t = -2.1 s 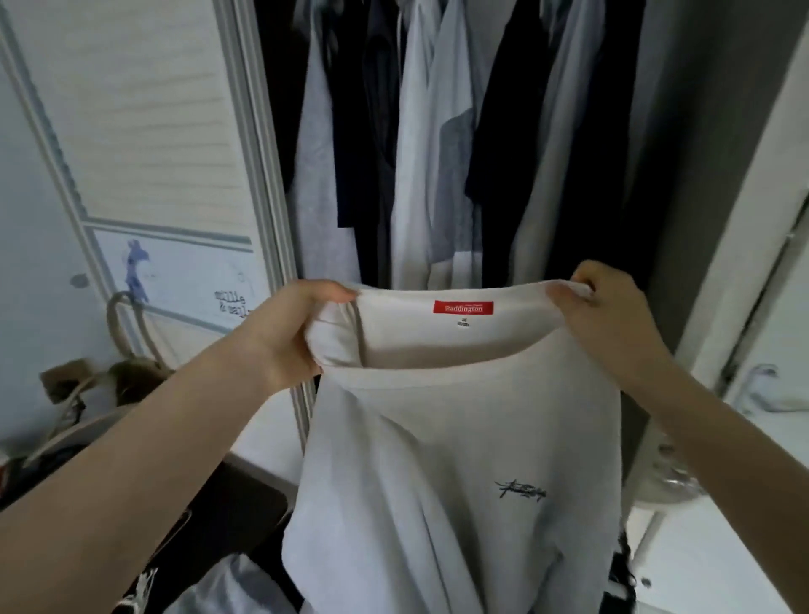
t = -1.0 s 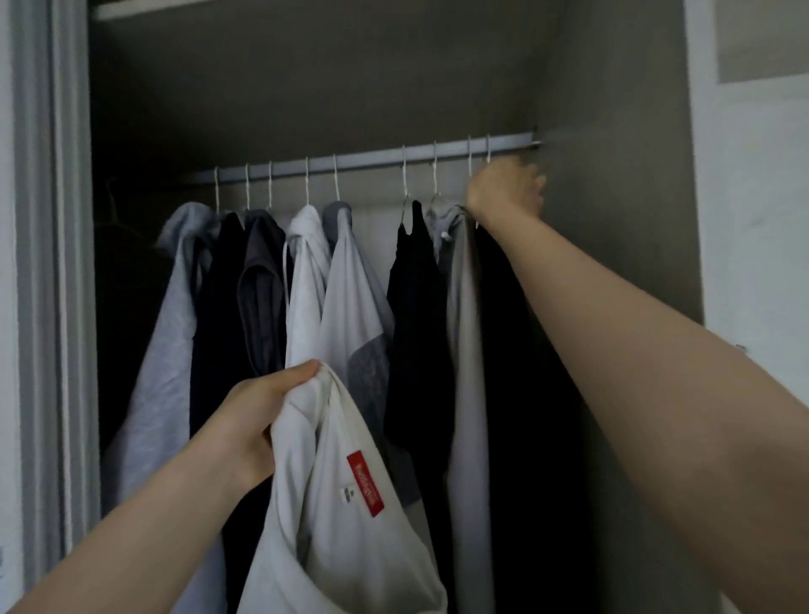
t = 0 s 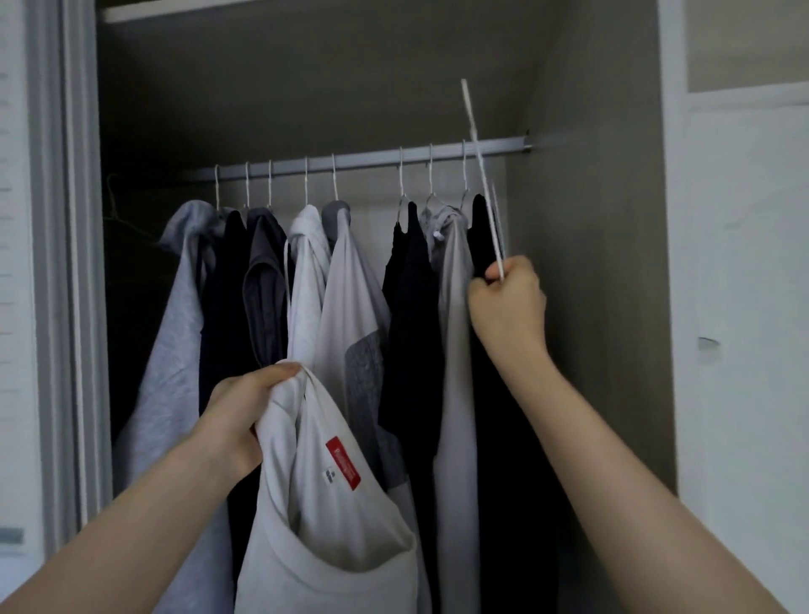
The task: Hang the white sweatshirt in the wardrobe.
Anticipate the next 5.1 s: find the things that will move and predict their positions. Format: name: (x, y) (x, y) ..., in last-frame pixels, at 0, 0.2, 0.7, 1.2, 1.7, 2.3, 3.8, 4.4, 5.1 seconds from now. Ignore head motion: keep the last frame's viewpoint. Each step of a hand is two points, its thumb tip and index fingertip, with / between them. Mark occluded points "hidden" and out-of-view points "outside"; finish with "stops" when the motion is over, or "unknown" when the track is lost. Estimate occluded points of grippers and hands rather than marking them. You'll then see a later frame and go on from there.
white sweatshirt: (329, 544) outside outside outside outside outside outside outside outside
white wire hanger: (488, 196) (486, 259) outside outside outside outside (119, 488) (375, 543) (341, 496)
left hand: (303, 369)/(304, 377) (300, 392)/(303, 397) (268, 516)/(262, 514) (267, 551)/(259, 559) (261, 577)/outside (354, 599)/(323, 557) outside outside (71, 598)/outside
right hand: (484, 282)/(490, 277) (438, 417)/(454, 405) outside outside outside (413, 582)/outside outside (441, 560)/(471, 575) (490, 524)/(506, 557)

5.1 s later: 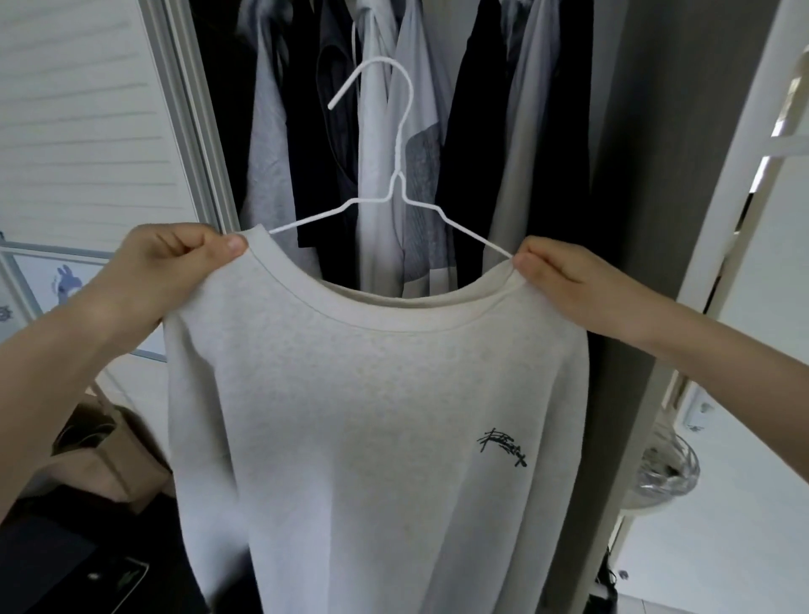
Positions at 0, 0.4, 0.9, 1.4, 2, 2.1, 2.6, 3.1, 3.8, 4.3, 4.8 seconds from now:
white sweatshirt: (379, 443) (384, 444) (388, 432) (452, 418) (628, 403) (671, 402) (805, 320) (669, 257) (596, 168) (600, 162) (601, 174)
white wire hanger: (397, 190) (356, 201) (410, 243) (463, 225) (578, 145) (607, 129) outside outside outside outside outside
left hand: (243, 240)/(225, 276) (254, 253)/(252, 278) (306, 266)/(310, 272) (358, 260)/(363, 266) (484, 240)/(489, 241) (509, 237)/(513, 241) (594, 232)/(606, 202) (470, 231)/(487, 191) (588, 111)/(585, 93) (573, 95)/(571, 108) (581, 129)/(560, 145)
right hand: (513, 255)/(522, 283) (528, 236)/(521, 292) (520, 324)/(538, 353) (550, 261)/(588, 295) (698, 172)/(721, 201) (731, 147)/(751, 173) outside outside outside outside outside

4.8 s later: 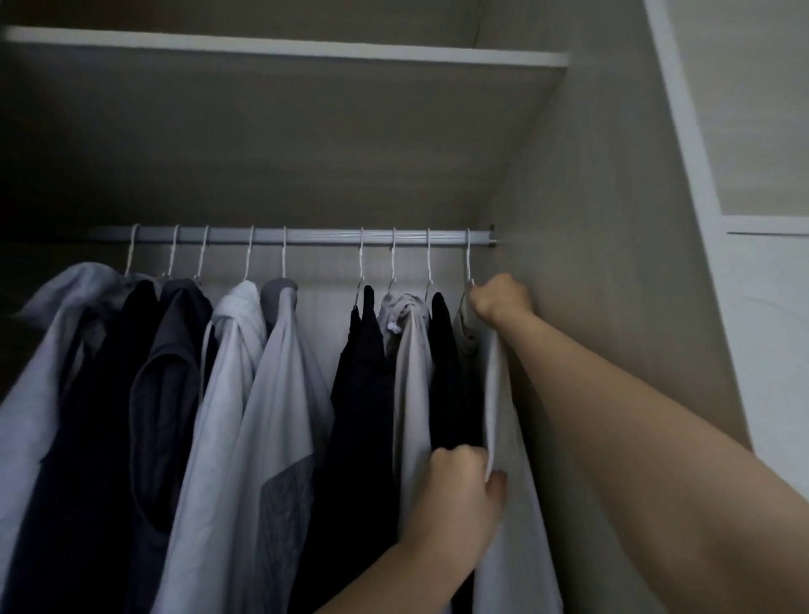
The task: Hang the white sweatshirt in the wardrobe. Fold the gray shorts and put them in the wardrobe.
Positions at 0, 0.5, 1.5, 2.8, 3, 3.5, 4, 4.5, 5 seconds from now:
white sweatshirt: (512, 494) (533, 613) hidden hidden hidden hidden hidden hidden hidden
left hand: (499, 465)/(487, 493) (496, 594)/(496, 591) unknown
right hand: (477, 289)/(489, 297) (490, 366)/(499, 369) unknown

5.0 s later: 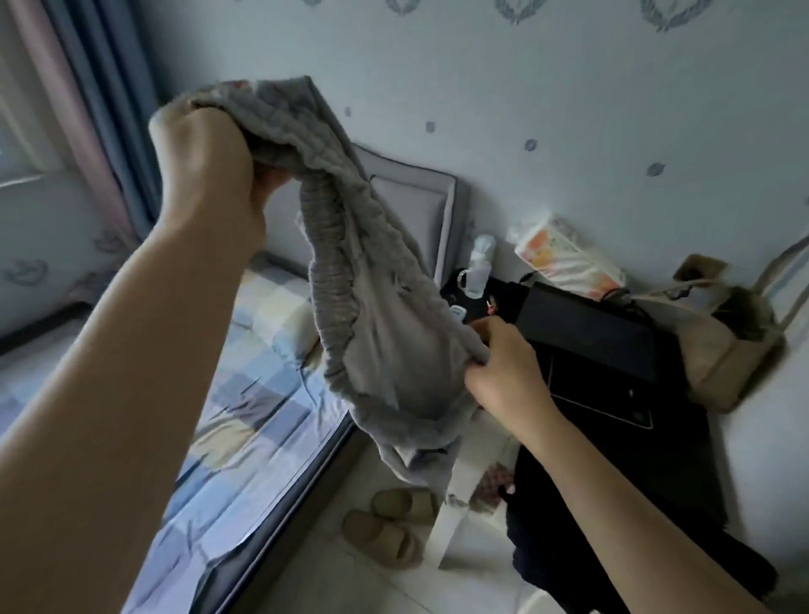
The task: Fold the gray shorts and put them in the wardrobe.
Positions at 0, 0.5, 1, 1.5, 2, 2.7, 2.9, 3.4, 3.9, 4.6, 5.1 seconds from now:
gray drawstring shorts: (379, 310) (282, 393) (270, 466) (236, 467) (143, 520) (142, 489) (128, 486) (145, 497) (145, 497) (151, 499) (137, 503)
right hand: (470, 360)/(465, 340) (423, 279)/(432, 249) (447, 362)/(384, 388) (364, 384)/(386, 379) (291, 403)/(299, 407) (200, 415)/(199, 398) (177, 399)/(175, 390) (188, 421)/(195, 421) (232, 439)/(239, 439) (178, 429)/(185, 431) (157, 428)/(157, 429)

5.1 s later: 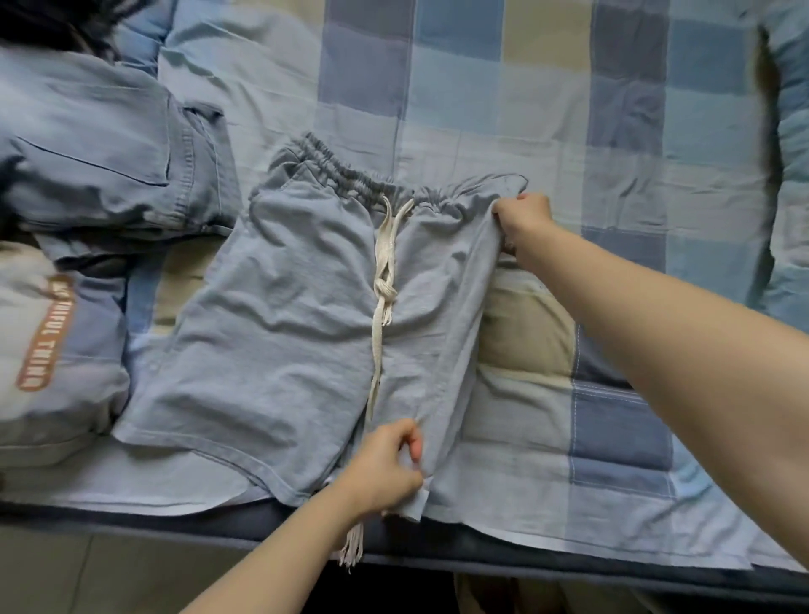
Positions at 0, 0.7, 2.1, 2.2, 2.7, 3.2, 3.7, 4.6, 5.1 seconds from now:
gray drawstring shorts: (354, 335) (245, 338) (266, 323) (269, 324) (272, 322) (273, 322) (271, 334) (275, 391) (276, 386)
left hand: (410, 475)/(413, 460) (115, 420)/(117, 408) (170, 432)/(163, 409) (175, 436)/(169, 405) (192, 416)/(174, 405) (199, 446)/(204, 437) (186, 479)/(192, 468) (177, 551)/(182, 540) (166, 561)/(198, 514)
right hand: (497, 208)/(494, 207) (265, 158)/(282, 152) (380, 388)/(380, 377) (337, 372)/(330, 357) (348, 367)/(360, 380) (322, 410)/(323, 374) (368, 404)/(376, 409) (368, 533)/(347, 476) (383, 576)/(361, 550)

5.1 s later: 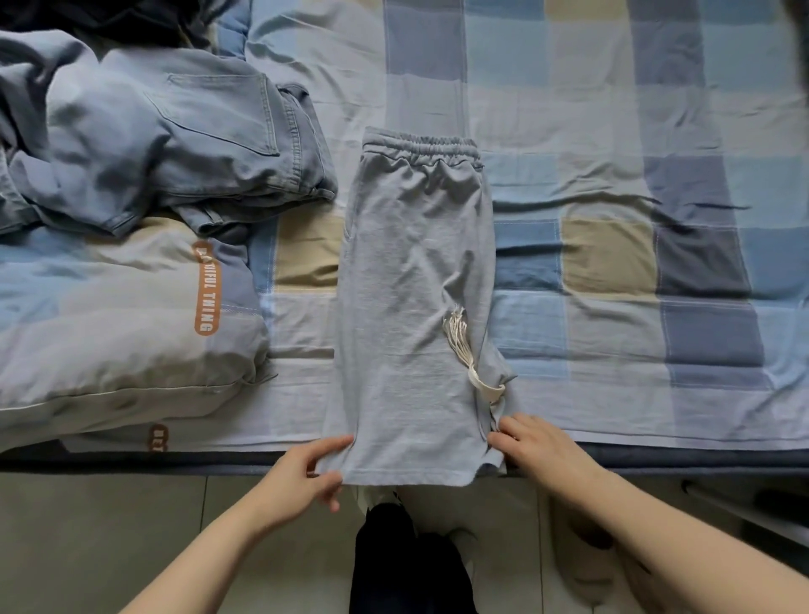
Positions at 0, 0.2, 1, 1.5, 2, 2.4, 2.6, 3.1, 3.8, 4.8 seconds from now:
gray drawstring shorts: (417, 310) (413, 309) (417, 304) (421, 306) (421, 270) (421, 271) (421, 270) (433, 326) (423, 310) (443, 330)
left hand: (335, 480)/(352, 441) (332, 484)/(347, 466) (342, 378)/(360, 379) (362, 380)/(366, 383) (362, 333)/(354, 329) (313, 340)/(322, 298) (325, 328)/(354, 297) (342, 380)/(366, 359) (365, 299)/(352, 293) (361, 289)/(371, 306)
right hand: (526, 478)/(503, 456) (502, 427)/(481, 410) (495, 377)/(464, 373) (495, 374)/(483, 377) (503, 313)/(502, 338) (538, 356)/(517, 311) (522, 327)/(486, 295) (520, 379)/(493, 350) (498, 291)/(504, 305) (543, 292)/(524, 308)

